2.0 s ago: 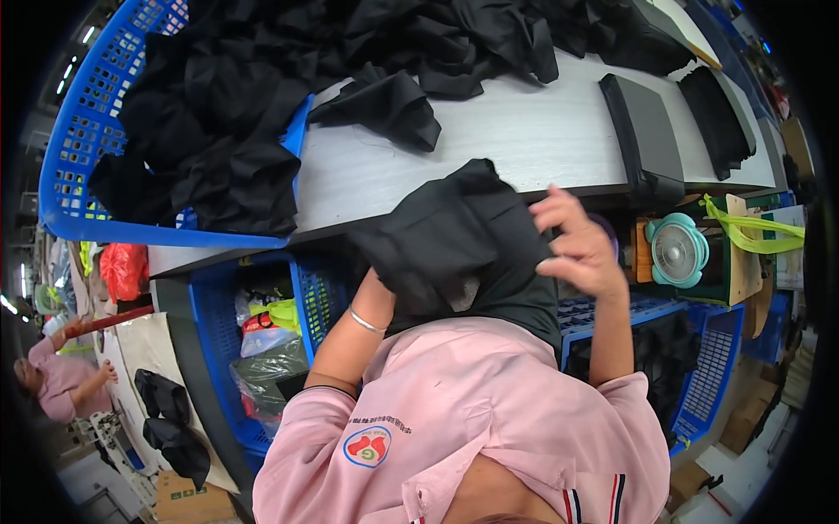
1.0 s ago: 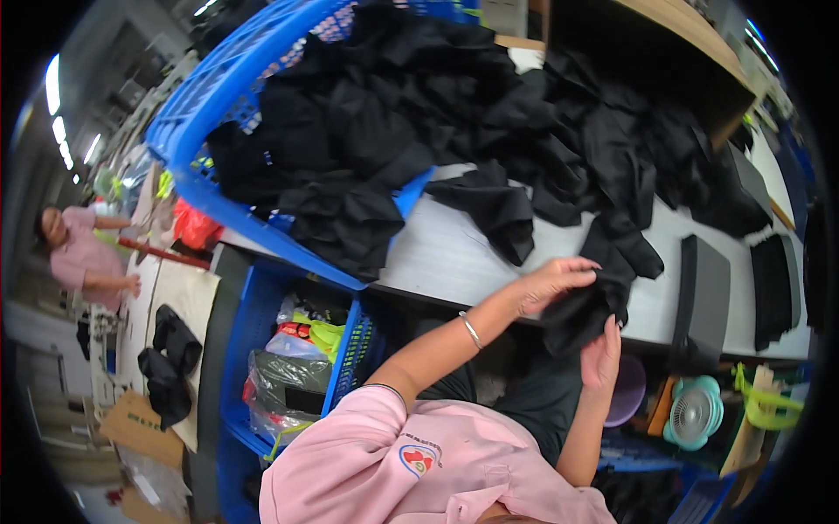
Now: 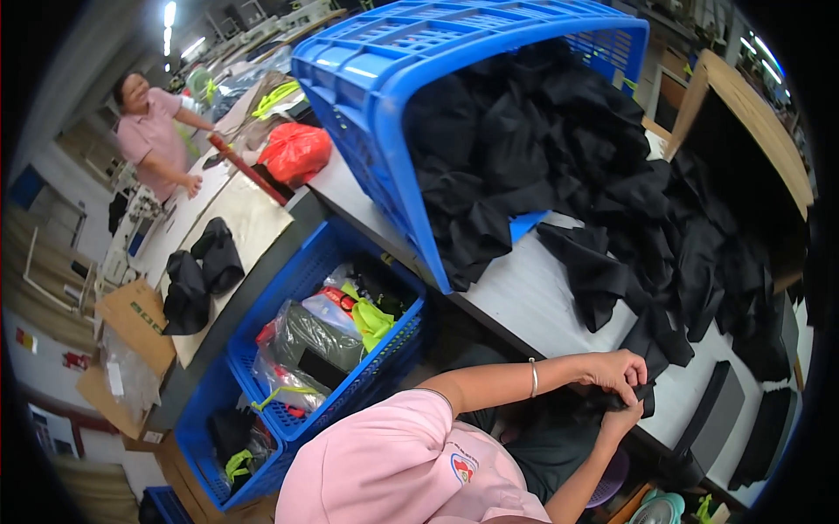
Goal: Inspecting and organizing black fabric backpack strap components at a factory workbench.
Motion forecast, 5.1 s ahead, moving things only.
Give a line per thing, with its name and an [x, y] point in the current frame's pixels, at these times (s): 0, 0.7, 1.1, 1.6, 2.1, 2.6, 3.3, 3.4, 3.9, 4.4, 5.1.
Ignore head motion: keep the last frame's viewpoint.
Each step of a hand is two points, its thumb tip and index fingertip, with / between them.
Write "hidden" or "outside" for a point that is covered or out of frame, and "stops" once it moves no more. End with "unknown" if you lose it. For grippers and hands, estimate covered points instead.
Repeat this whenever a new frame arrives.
black fabric strap sleeve with loop: [642, 367] [629, 361] [632, 360] [629, 353] [619, 363] stops
dark gray foam padding sheet: [716, 419] [716, 419] [716, 419] [716, 419] [716, 419] [703, 373] [557, 371] [549, 369] [537, 411] [572, 431] [538, 432]
left hand: [632, 403]/[636, 388] [620, 389]/[631, 378] [613, 339]/[624, 331] [589, 335]/[611, 325] [578, 362]/[589, 332] [605, 426]/[628, 396] [558, 376]/[583, 360] [555, 361]/[573, 357] [528, 344]/[532, 343] [541, 381]/[563, 376] [513, 388]/[515, 371]
right hand: [621, 388]/[629, 381] [649, 399]/[642, 385] [648, 402]/[662, 393] [629, 405]/[656, 398] [696, 427]/[704, 430] [645, 440]/[663, 431] [546, 438]/[561, 435] [550, 436]/[568, 435] [539, 453]/[555, 441] [578, 470]/[591, 457] [557, 494]/[563, 481]

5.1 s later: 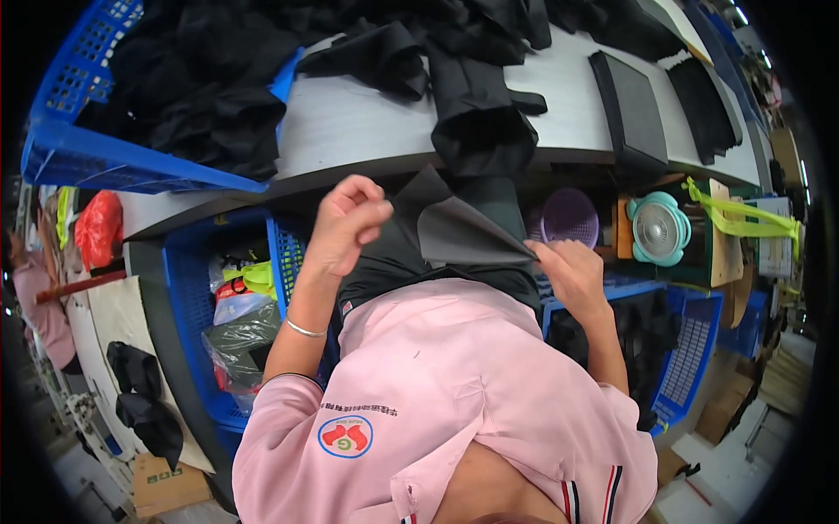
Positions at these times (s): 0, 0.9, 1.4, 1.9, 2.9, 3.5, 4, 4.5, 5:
black fabric strap sleeve with loop: [478, 111] [478, 111] [478, 111] [478, 111] [520, 101] [554, 110] [567, 108] stops
dark gray foam padding sheet: [459, 225] [482, 223] [497, 213] [514, 191] hidden [526, 201] stops
left hand: [390, 208]/[377, 192] [433, 219]/[424, 207] [450, 184]/[453, 175] [435, 171]/[440, 153] [521, 207]/[581, 211] [486, 170]/[498, 115] [496, 183]/[504, 137] [505, 173]/[497, 114] [513, 169]/[497, 113]
right hand: [539, 264]/[531, 247] [557, 259]/[548, 239] [563, 257]/[556, 238] [559, 255]/[565, 236] [516, 176]/[525, 164] [552, 169]/[562, 155] [571, 175]/[578, 168] [566, 173]/[577, 167] [560, 171]/[569, 162]

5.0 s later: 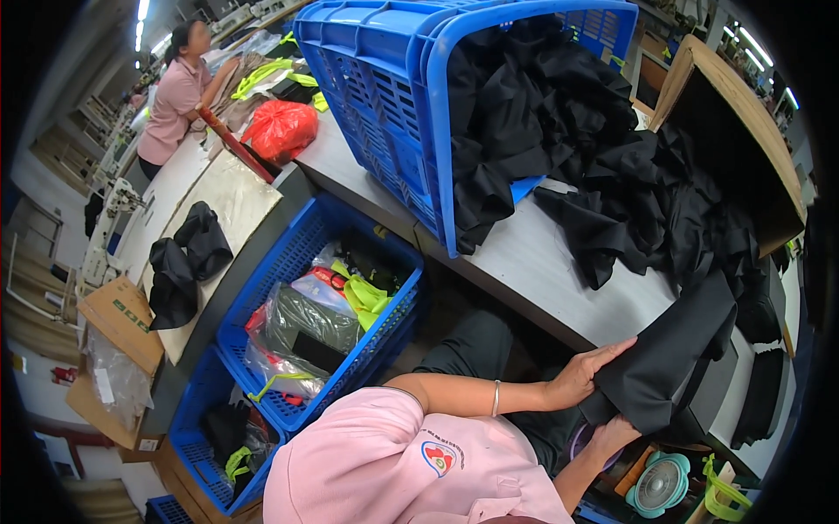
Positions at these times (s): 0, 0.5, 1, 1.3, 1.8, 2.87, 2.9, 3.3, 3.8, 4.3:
black fabric strap sleeve with loop: [671, 354] [665, 350] [664, 342] [657, 348] [652, 348] [662, 357] [662, 357] [646, 350] [653, 337] [650, 326]
left hand: [614, 379]/[634, 336] [605, 378]/[630, 336] [600, 365]/[637, 336] [598, 376]/[640, 353] [593, 384]/[638, 359] [593, 376]/[621, 353] [593, 372]/[619, 350] [573, 351]/[584, 342] [571, 361]/[575, 371] [577, 371]/[571, 381]
right hand: [635, 398]/[644, 396] [633, 400]/[639, 393] [650, 379]/[650, 360] [644, 380]/[644, 360] [641, 378]/[637, 358] [636, 375]/[638, 360] [635, 375]/[639, 361] [601, 362]/[615, 354] [582, 359]/[590, 349] [592, 345]/[599, 339]

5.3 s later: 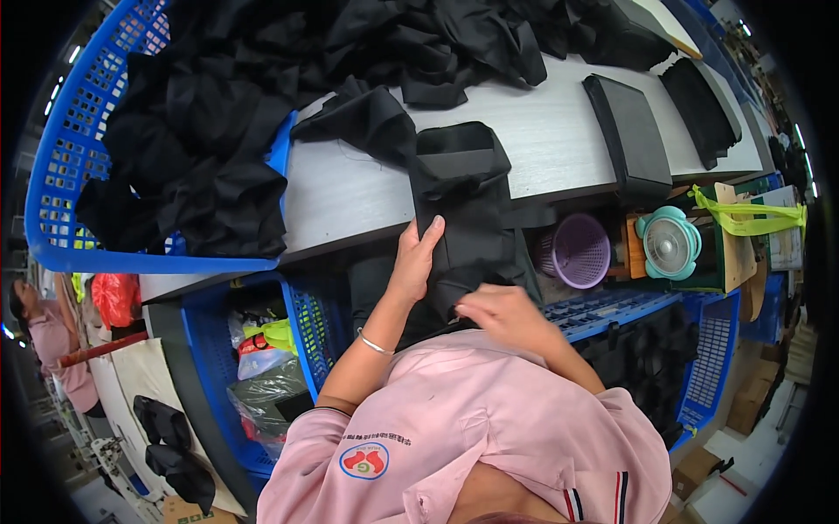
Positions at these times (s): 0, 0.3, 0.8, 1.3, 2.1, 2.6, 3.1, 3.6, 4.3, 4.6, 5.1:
black fabric strap sleeve with loop: [465, 220] [479, 239] [472, 260] [476, 254] [464, 251] [517, 261] [598, 419] hidden hidden hidden hidden
dark gray foam padding sheet: [459, 162] [483, 188] [467, 201] [464, 197] [459, 191] [530, 200] hidden hidden hidden hidden hidden
black fabric strap sleeve with loop: [496, 42] [496, 42] [496, 42] [496, 42] [496, 42] [496, 42] [496, 42] [496, 42] [496, 42] [498, 62] [450, 143]
left hand: [441, 219]/[449, 210] [436, 232]/[447, 228] [462, 251]/[462, 243] [461, 250]/[464, 245] [446, 255]/[445, 240] [468, 253]/[471, 238] [439, 273]/[441, 267] [448, 287]/[448, 283] [479, 270]/[478, 263] [497, 234]/[477, 195] [496, 205]/[490, 181]
right hand: [477, 320]/[471, 317] [520, 227]/[525, 221] [496, 247]/[497, 242] [498, 222]/[499, 221] [537, 262]/[540, 259] [536, 277]/[537, 276] [598, 425]/[604, 430] [575, 377]/[598, 367] [526, 72]/[540, 64] [497, 132]/[502, 127] [481, 230]/[476, 206]

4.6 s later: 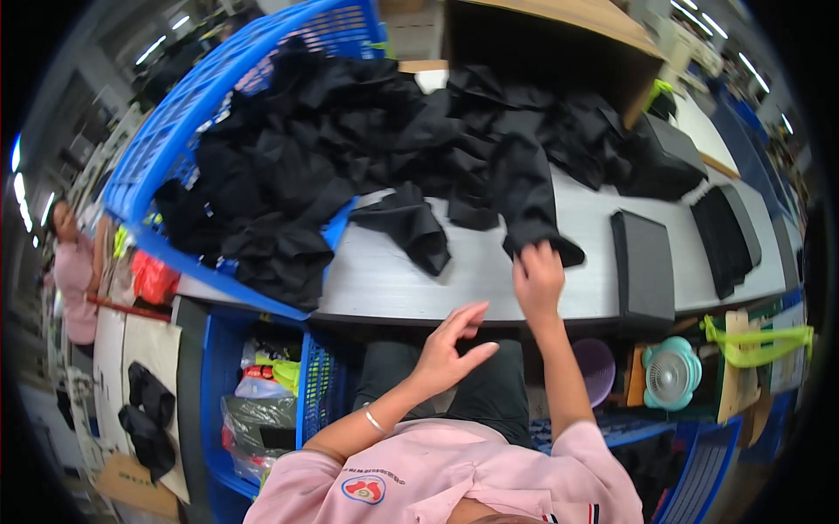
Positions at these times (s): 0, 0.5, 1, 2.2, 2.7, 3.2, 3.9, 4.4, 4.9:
black fabric strap sleeve with loop: [528, 196] [472, 263] [495, 299] [513, 381] [531, 314] [441, 279] [475, 363] [499, 402] [399, 361]
left hand: [490, 346]/[485, 310] [499, 321]/[499, 300] [526, 338]/[521, 335] [504, 346]/[510, 284] [515, 370]/[524, 360] [432, 229]/[437, 229] [475, 330]/[466, 321] [491, 392]/[509, 381] [426, 333]/[429, 307]
right hand: [517, 258]/[521, 255] [483, 340]/[482, 319] [520, 331]/[511, 323] [549, 316]/[546, 300] [542, 305]/[537, 288] [456, 342]/[455, 321] [506, 330]/[507, 319] [456, 325]/[452, 335] [405, 398]/[408, 395]

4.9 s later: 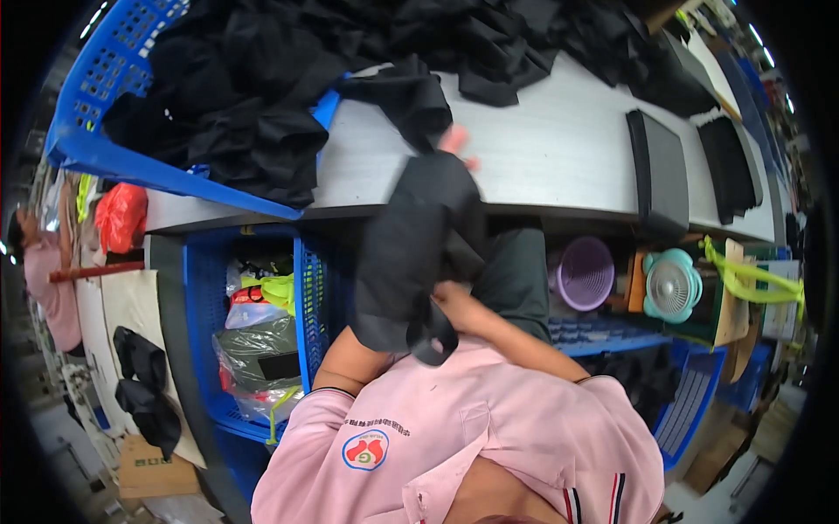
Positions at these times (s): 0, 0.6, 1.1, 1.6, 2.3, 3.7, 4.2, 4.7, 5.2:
black fabric strap sleeve with loop: [417, 255] [425, 264] [449, 232] [460, 233] [475, 229] [551, 146] [539, 140] [549, 138] [556, 144]
left hand: [456, 217]/[456, 186] [457, 202]/[453, 174] [488, 229]/[500, 195] [476, 258]/[483, 228] [480, 234]/[489, 211] [543, 157]/[549, 148] [492, 146]/[487, 140] [478, 149]/[473, 115] [496, 176]/[479, 140]
right hand: [418, 300]/[418, 296] [510, 246]/[491, 234] [515, 240]/[553, 191] [528, 214]/[517, 219] [538, 268]/[539, 259] [566, 178]/[568, 169] [574, 174]/[575, 177] [574, 184]/[593, 160] [644, 183]/[658, 181]

